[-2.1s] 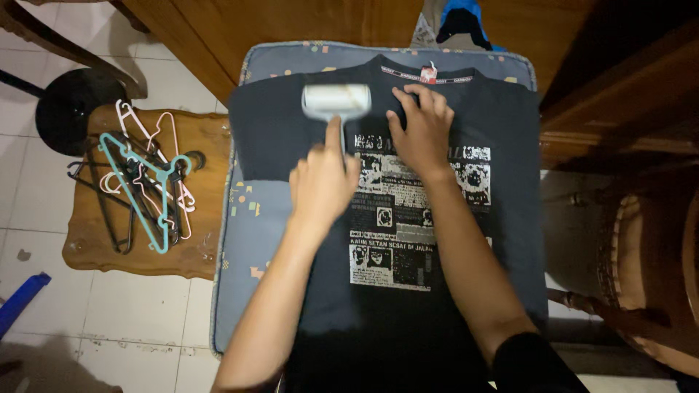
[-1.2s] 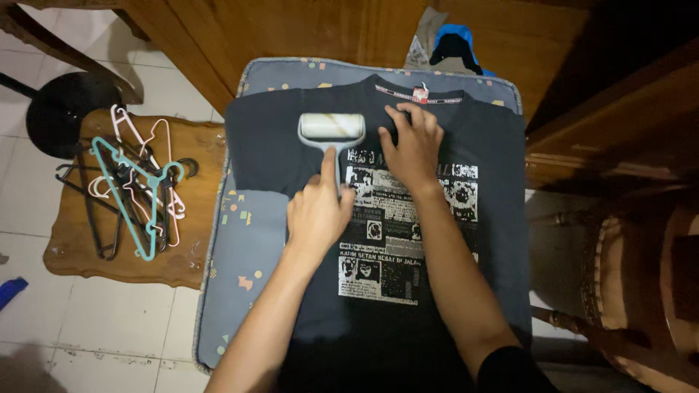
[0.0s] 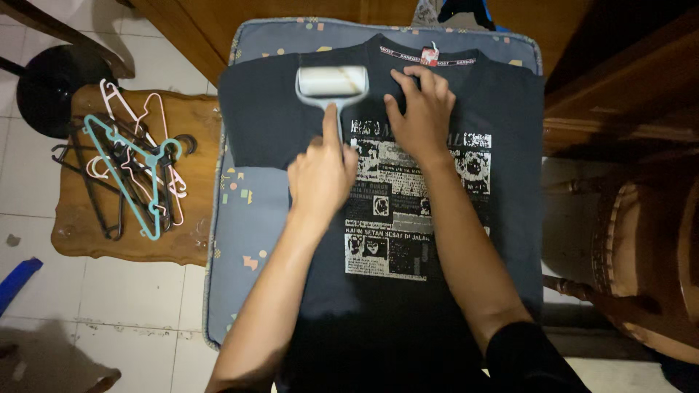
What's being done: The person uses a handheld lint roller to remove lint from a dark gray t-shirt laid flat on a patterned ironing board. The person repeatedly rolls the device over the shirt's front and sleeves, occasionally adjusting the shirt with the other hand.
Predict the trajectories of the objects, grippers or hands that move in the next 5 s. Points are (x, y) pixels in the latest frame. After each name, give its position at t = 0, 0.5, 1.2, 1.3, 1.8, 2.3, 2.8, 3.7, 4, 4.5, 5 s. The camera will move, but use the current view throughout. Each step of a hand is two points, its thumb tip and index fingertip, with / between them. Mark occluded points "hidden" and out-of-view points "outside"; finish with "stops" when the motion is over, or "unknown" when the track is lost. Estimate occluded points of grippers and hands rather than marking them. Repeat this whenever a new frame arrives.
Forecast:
white lint roller with gray handle: (332, 87) (333, 62) (366, 52) (366, 64) (382, 55) (376, 91) (379, 86) (360, 106) (364, 56) (348, 85) (347, 94)
left hand: (346, 149)/(325, 103) (349, 124)/(328, 76) (374, 117)/(358, 66) (373, 129)/(359, 78) (382, 120)/(372, 71) (375, 152)/(366, 104) (378, 150)/(371, 101) (367, 164)/(352, 115) (370, 120)/(356, 71) (362, 148)/(342, 100) (363, 149)/(341, 104)
right hand: (387, 100)/(394, 75) (389, 100)/(396, 74) (414, 86)/(420, 70) (417, 85)/(421, 69) (432, 82)/(431, 69) (433, 82)/(433, 67) (434, 84)/(432, 70) (420, 89)/(428, 69) (407, 96)/(416, 71) (396, 106)/(402, 73) (394, 108)/(401, 76)

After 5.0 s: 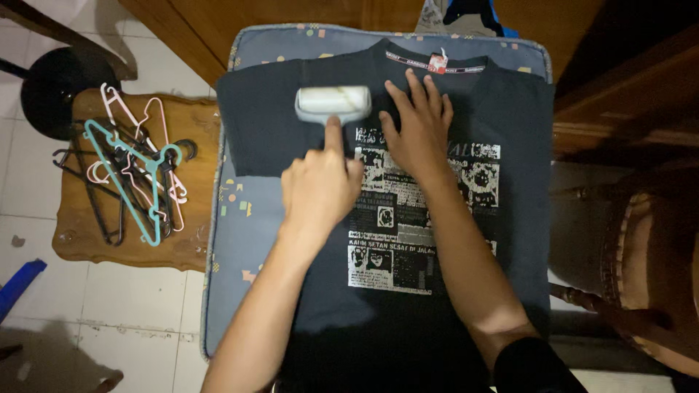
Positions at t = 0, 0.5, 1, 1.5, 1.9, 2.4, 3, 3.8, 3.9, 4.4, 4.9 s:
white lint roller with gray handle: (333, 106) (333, 108) (336, 67) (333, 116) (339, 77) (400, 76) (408, 87) (398, 86) (400, 85) (397, 68) (398, 76)
left hand: (350, 162)/(327, 115) (349, 166)/(327, 119) (354, 128)/(331, 78) (344, 173)/(327, 126) (352, 141)/(335, 90) (398, 144)/(392, 89) (404, 155)/(400, 102) (351, 111)/(342, 72) stops
right hand: (384, 118)/(390, 85) (383, 117)/(390, 84) (384, 116)/(391, 84) (383, 117)/(389, 85) (390, 113)/(398, 82) (453, 103)/(461, 80) (451, 101)/(455, 78) (366, 124)/(407, 88) (379, 128)/(412, 97) (386, 107)/(404, 83) (383, 121)/(406, 90)

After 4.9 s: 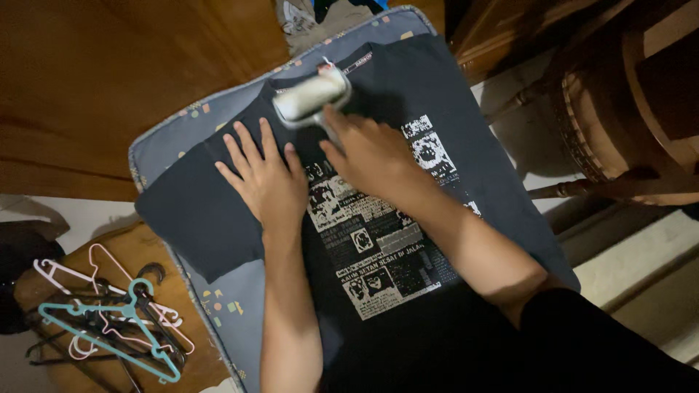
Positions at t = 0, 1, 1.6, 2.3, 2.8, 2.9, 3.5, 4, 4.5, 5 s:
white lint roller with gray handle: (313, 100) (305, 89) (307, 95) (305, 124) (324, 101) (320, 92) (326, 104) (325, 100) (318, 88) (321, 95)
left hand: (290, 148)/(262, 121) (287, 149)/(260, 123) (285, 150)/(258, 122) (275, 157)/(254, 127) (305, 153)/(288, 123) stops
right hand: (323, 146)/(327, 108) (316, 156)/(323, 102) (318, 157)/(323, 106) (322, 166)/(319, 127) (338, 141)/(338, 106) (331, 134)/(331, 96) (341, 144)/(342, 110) (341, 145)/(338, 107) (331, 142)/(331, 100) (331, 142)/(331, 101)

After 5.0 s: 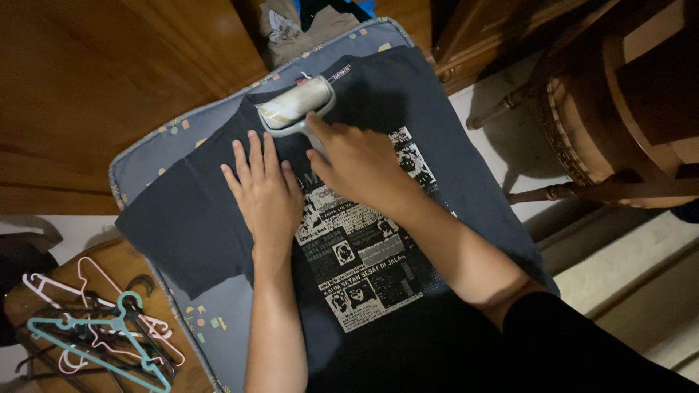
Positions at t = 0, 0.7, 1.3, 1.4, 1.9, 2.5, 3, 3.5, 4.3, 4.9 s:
white lint roller with gray handle: (298, 108) (297, 105) (298, 107) (293, 99) stops

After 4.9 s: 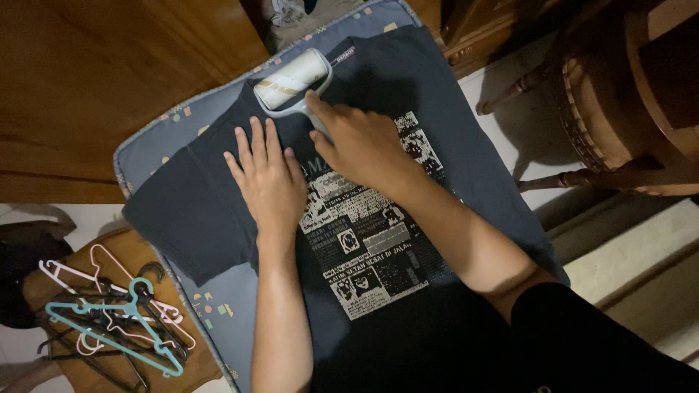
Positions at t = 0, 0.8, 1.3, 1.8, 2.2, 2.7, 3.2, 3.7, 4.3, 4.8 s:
white lint roller with gray handle: (295, 84) (295, 86) (298, 129) (280, 120) (278, 116) (276, 100) (287, 91) stops
left hand: (289, 151)/(269, 123) (288, 152)/(268, 124) (252, 155)/(230, 127) (259, 156)/(234, 130) (263, 154)/(238, 128) (273, 156)/(251, 128) (293, 159)/(268, 131) stops
right hand: (315, 136)/(310, 92) (316, 139)/(312, 94) (319, 166)/(309, 130) (303, 162)/(295, 123) (304, 157)/(296, 119) (297, 144)/(292, 107) (306, 137)/(303, 98) (307, 135)/(302, 94) (312, 142)/(309, 101) (312, 141)/(307, 99)

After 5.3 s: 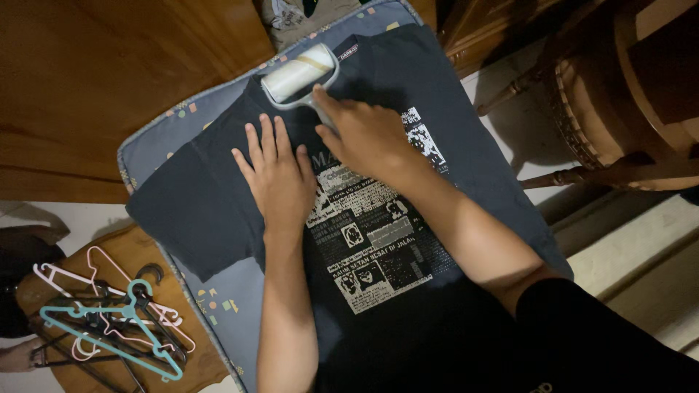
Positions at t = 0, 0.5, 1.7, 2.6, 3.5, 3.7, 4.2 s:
white lint roller with gray handle: (301, 79) (301, 77) (306, 84) (311, 90) (283, 86) (291, 99) (292, 101)
left hand: (301, 148)/(277, 120) (301, 148)/(277, 119) (302, 149)/(277, 120) (301, 147)/(277, 119) (273, 151)/(243, 126) (272, 148)/(242, 124) (276, 142)/(249, 115)
right hand: (320, 130)/(316, 87) (322, 130)/(318, 85) (327, 136)/(322, 90) (333, 138)/(326, 96) (310, 143)/(301, 96) (318, 149)/(308, 106) (320, 150)/(309, 106)

